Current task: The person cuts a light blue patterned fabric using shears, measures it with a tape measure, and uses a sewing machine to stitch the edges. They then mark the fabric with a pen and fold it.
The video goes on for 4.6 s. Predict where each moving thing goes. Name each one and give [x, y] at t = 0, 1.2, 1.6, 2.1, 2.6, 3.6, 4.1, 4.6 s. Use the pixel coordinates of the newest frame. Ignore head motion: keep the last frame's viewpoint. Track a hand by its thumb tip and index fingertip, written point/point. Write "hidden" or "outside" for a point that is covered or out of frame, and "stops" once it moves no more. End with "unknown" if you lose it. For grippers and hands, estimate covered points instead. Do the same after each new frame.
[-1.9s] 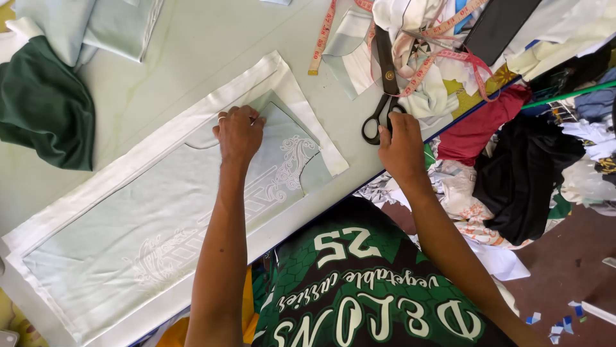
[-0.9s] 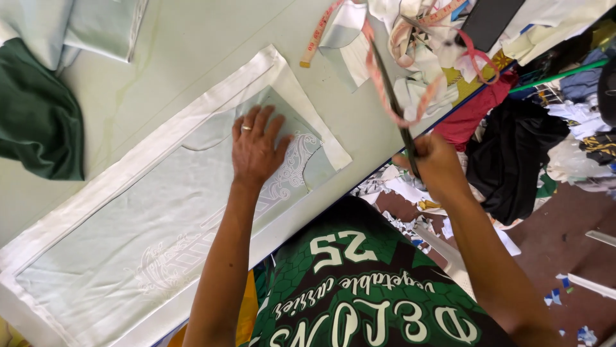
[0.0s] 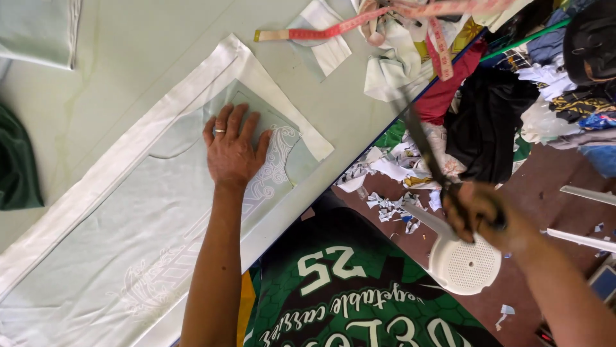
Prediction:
black tailor's shears: [440, 176] [349, 198] [341, 196] [325, 200] [304, 199] [338, 172] [332, 159] [316, 151]
pink tape measure: [404, 12] [426, 33] stops
left hand: [268, 130]/[255, 116] [269, 129]/[258, 116] [269, 129]/[256, 116] [267, 129]/[255, 115] [265, 130]/[252, 116] [265, 141]/[248, 125] [264, 140]/[244, 126] [263, 141]/[243, 127]
right hand: [462, 192]/[451, 212] [356, 234]/[370, 231] [344, 230]/[361, 229] [318, 234]/[339, 239] [295, 228]/[308, 241] [353, 202]/[362, 202] [346, 193]/[362, 186] [330, 183]/[349, 181]

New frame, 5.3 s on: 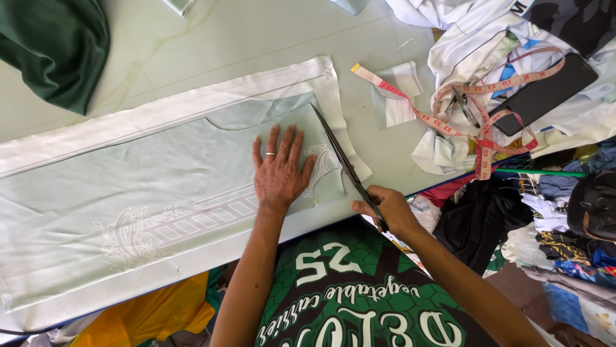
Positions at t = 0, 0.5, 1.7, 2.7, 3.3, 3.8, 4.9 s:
black tailor's shears: [351, 173] [345, 162] [373, 91] [358, 93] [346, 98] [336, 102] [324, 111]
left hand: [315, 155]/[302, 133] [315, 155]/[302, 133] [322, 151]/[307, 135] [325, 148]/[310, 134] [324, 147]/[310, 133] stops
right hand: [351, 203]/[365, 211] [345, 189]/[359, 199] [412, 110]/[420, 81] [399, 106]/[403, 77] [388, 112]/[390, 80] [380, 121]/[378, 85] [360, 126]/[364, 102]

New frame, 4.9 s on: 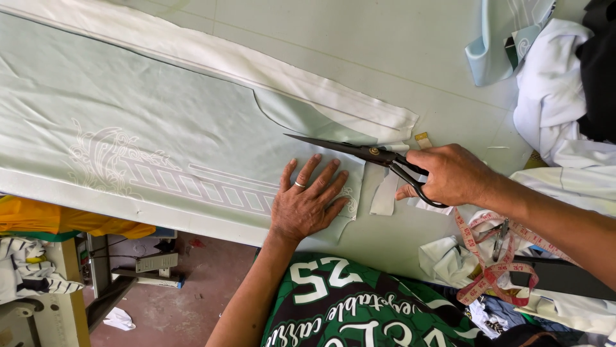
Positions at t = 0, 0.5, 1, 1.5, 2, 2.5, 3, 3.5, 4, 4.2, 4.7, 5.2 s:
black tailor's shears: [373, 154] [360, 152] [342, 152] [327, 155] [312, 157] [302, 163] [283, 162] [269, 156] [255, 146] [254, 131] [422, 236] [403, 262]
curved blue and white fabric offcut: hidden hidden hidden hidden hidden [317, 113] [317, 113] [317, 113] [317, 113] [317, 113] [450, 193] [432, 199]
left hand: [346, 195]/[348, 172] [235, 121]/[230, 98] [238, 122]/[233, 96] [235, 121]/[227, 95] [232, 119]/[224, 88] [235, 120]/[226, 94] [233, 120]/[223, 97] [231, 119]/[221, 99] [231, 121]/[221, 99] [234, 124]/[221, 95] [292, 165]/[300, 155] [344, 194]/[343, 191]
right hand: [397, 196]/[417, 174] [379, 195]/[402, 172] [358, 199]/[386, 172] [336, 204]/[369, 184] [312, 210]/[348, 195] [295, 210]/[328, 205] [267, 210]/[298, 211] [245, 197]/[276, 206] [230, 181]/[258, 197] [229, 170]/[262, 184] [395, 245]/[401, 262] [372, 285]/[379, 296]

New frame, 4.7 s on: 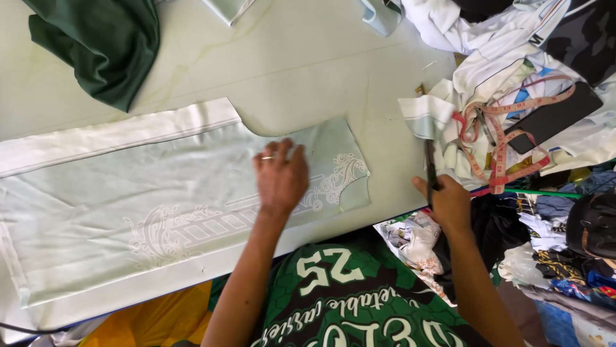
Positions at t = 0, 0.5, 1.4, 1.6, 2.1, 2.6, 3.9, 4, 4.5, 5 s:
black tailor's shears: [429, 159] [427, 179] [422, 168] [382, 145] [332, 127] [327, 128] [305, 133] [297, 132] [296, 133] [278, 132]
curved blue and white fabric offcut: [425, 116] [415, 124] [397, 56] stops
left hand: [301, 160]/[302, 148] [352, 164]/[349, 162] [241, 164]/[221, 156] [241, 162]/[219, 154] [237, 160]/[216, 153] [239, 161]/[218, 153] [243, 162]/[219, 154] [243, 163]/[217, 154] [243, 163]/[217, 154] [245, 164]/[208, 155]
right hand: [415, 179]/[430, 191] [417, 211]/[429, 219] [451, 195]/[458, 196] [414, 178]/[425, 164] [372, 149]/[372, 121] [365, 151]/[369, 120] [337, 154]/[348, 127] [329, 156]/[339, 127] [325, 151]/[341, 130] [305, 152]/[324, 130]

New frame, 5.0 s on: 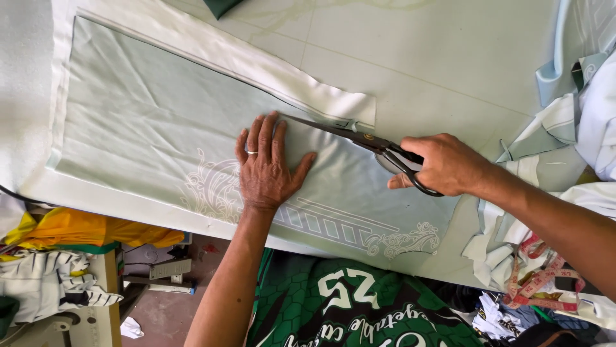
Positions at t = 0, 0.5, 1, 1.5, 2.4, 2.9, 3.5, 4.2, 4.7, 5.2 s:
black tailor's shears: [369, 141] [352, 134] [342, 131] [345, 134] [307, 113] [292, 110] [268, 98] [251, 96] [230, 84] [208, 74]
left hand: [315, 153]/[284, 123] [171, 80]/[135, 54] [171, 82]/[135, 54] [172, 84]/[135, 53] [173, 82]/[137, 55] [173, 81]/[138, 55] [163, 80]/[128, 50] [165, 81]/[121, 52] [163, 82]/[116, 53] [162, 83]/[117, 57]
right hand: [386, 184]/[417, 170] [368, 185]/[401, 162] [361, 185]/[391, 156] [365, 182]/[401, 156] [324, 169]/[361, 138] [310, 164]/[346, 133] [282, 153]/[323, 123] [270, 144]/[310, 119] [251, 135]/[292, 109] [225, 125]/[264, 97]

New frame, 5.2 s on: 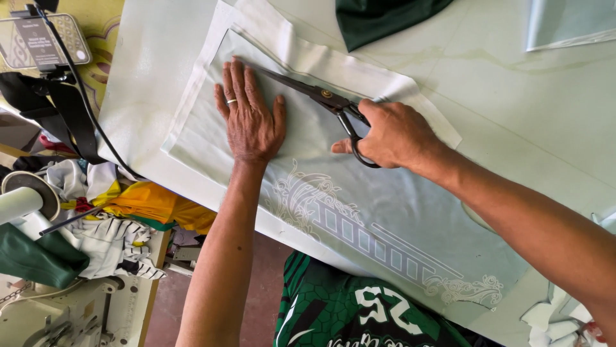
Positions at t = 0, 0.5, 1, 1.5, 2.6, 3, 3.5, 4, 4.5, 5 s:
black tailor's shears: [326, 97] [312, 88] [307, 85] [298, 83] [275, 72] [395, 208] outside [520, 301] [536, 287] [536, 287]
long white fabric strip: [346, 72] [346, 72] [346, 72] [346, 72] [346, 72] [364, 79] [496, 185] hidden hidden hidden
left hand: [280, 96]/[248, 67] [242, 81]/[227, 51] outside [247, 9]/outside [247, 16]/outside [280, 45]/[270, 34] [488, 205]/[512, 203] [465, 312]/[475, 303] [424, 282]/[428, 271] outside/[553, 319]
right hand: [332, 145]/[368, 126] [313, 143]/[356, 120] [306, 139]/[351, 116] [300, 131]/[344, 119] [269, 118]/[311, 113] [372, 258]/[405, 255] outside [483, 326]/[498, 343] outside [574, 328]/[582, 330]

